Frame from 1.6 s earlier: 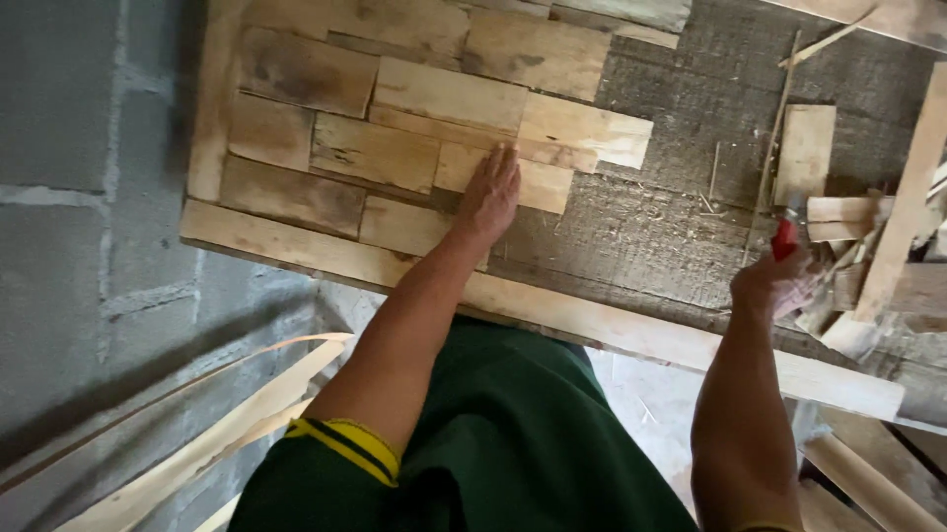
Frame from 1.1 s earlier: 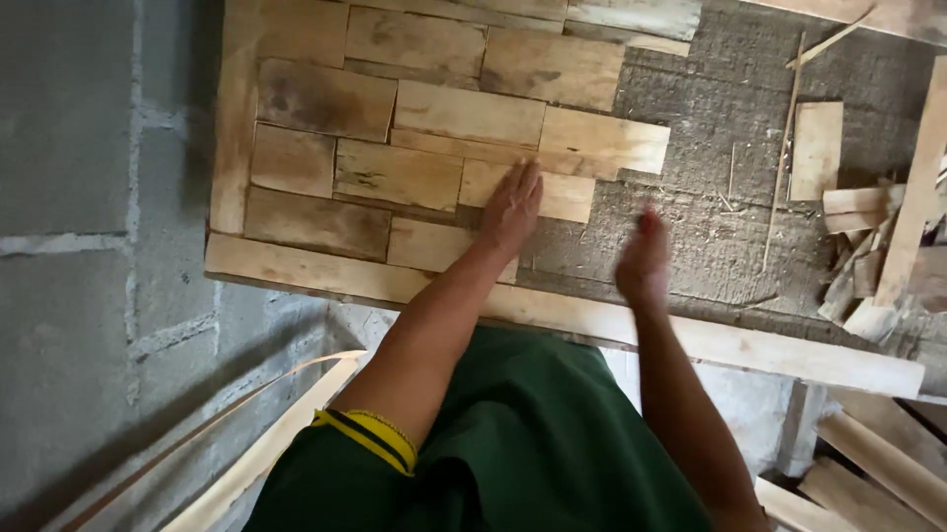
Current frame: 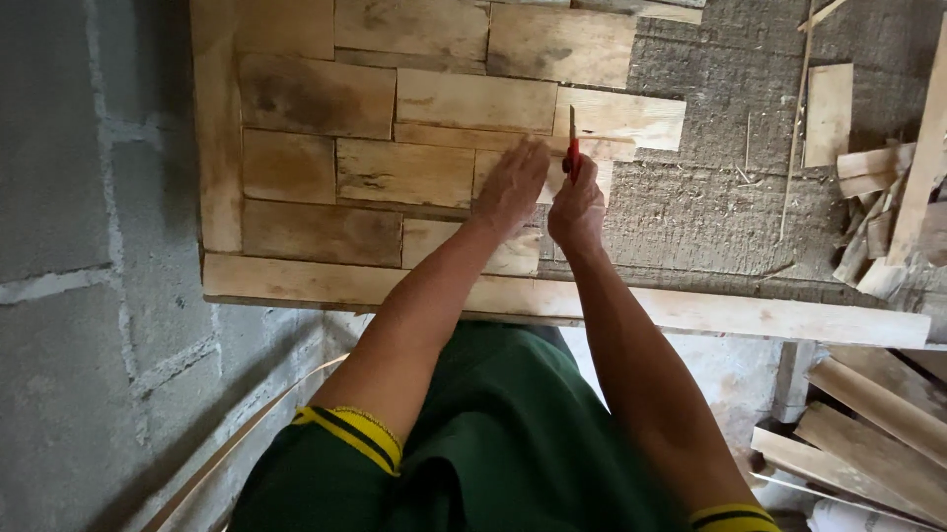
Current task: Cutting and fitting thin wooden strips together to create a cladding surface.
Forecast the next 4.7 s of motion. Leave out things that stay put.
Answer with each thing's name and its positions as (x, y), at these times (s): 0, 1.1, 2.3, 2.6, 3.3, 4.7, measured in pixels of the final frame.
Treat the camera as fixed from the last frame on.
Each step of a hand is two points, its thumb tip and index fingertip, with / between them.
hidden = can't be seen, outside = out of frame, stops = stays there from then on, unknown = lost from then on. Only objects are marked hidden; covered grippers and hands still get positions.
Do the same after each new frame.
red utility knife: (573, 149) (558, 164) (559, 169) (560, 172) (559, 178) (562, 167)
right hand: (568, 180)/(575, 156) (555, 208)/(571, 160) (560, 213)/(567, 165) (559, 221)/(568, 169) (556, 225)/(566, 177) (563, 211)/(572, 164)

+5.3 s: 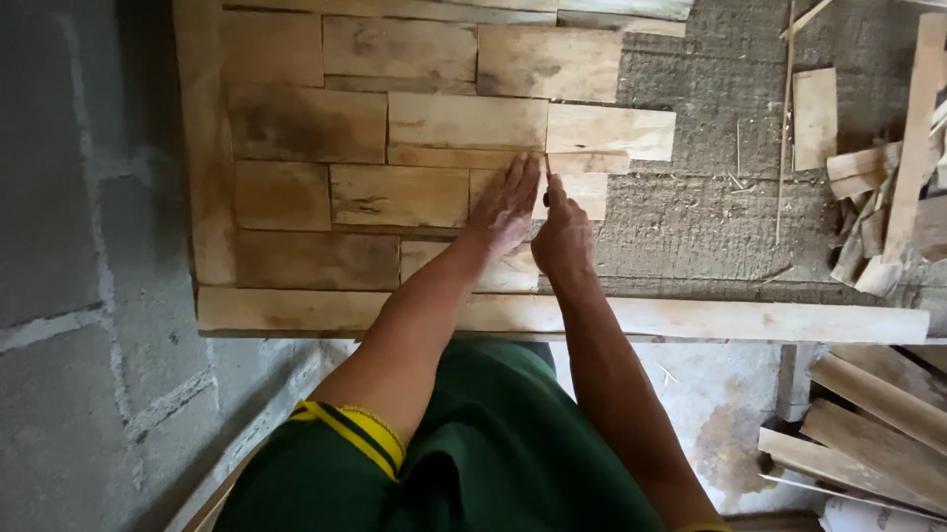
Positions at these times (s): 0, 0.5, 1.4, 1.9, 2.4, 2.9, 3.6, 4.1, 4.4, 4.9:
red utility knife: (549, 180) (547, 194) (549, 184) (550, 181) (546, 191) (546, 195) (546, 198) (572, 206) (649, 156) (662, 146)
right hand: (551, 220)/(555, 174) (551, 233)/(551, 191) (557, 224)/(560, 183) (551, 224)/(557, 176) (551, 230)/(553, 190) (549, 237)/(551, 194) (548, 244)/(553, 198) (562, 232)/(572, 204) (630, 178)/(638, 173) (631, 161)/(640, 158)

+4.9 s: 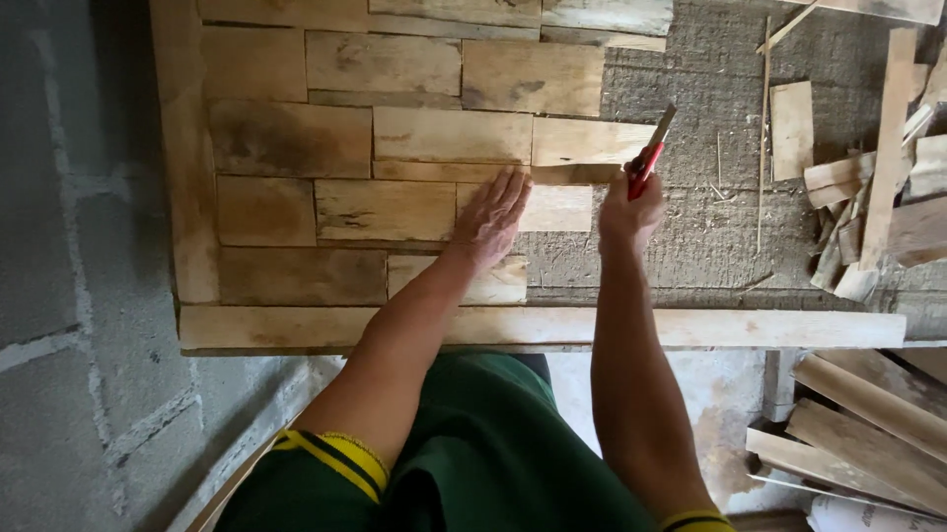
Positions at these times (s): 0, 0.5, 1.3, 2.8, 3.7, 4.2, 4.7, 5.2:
red utility knife: (648, 160) (652, 201) (708, 246) (736, 236) (457, 244) (426, 237) (429, 231) (436, 230)
short narrow wooden strip: (577, 174) (582, 196) (646, 234) (661, 207) (621, 227) stops
left hand: (512, 215)/(527, 179) (509, 211)/(525, 177) (517, 198)/(515, 186) (391, 301)/(354, 279) (386, 262)/(361, 235) (390, 260)/(367, 230) (384, 260)/(363, 229) (382, 257)/(362, 225)
right hand: (619, 174)/(628, 171) (615, 212)/(619, 216) (671, 248)/(674, 254) (692, 226)/(702, 234) (475, 245)/(462, 240) (453, 235)/(434, 234) (462, 239)/(442, 228) (464, 232)/(449, 229)

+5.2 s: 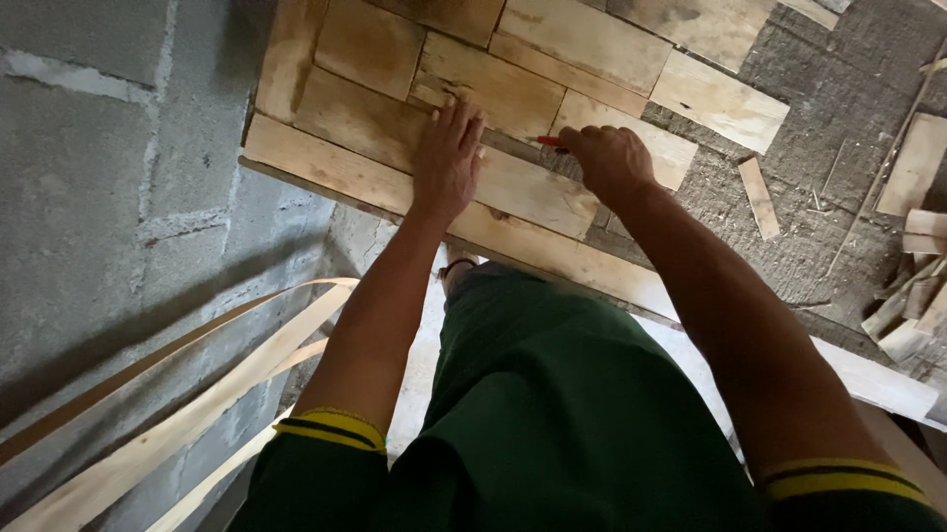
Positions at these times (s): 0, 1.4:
red utility knife: (550, 142) (574, 154)
right hand: (578, 154)/(563, 146) (605, 167)/(590, 159)

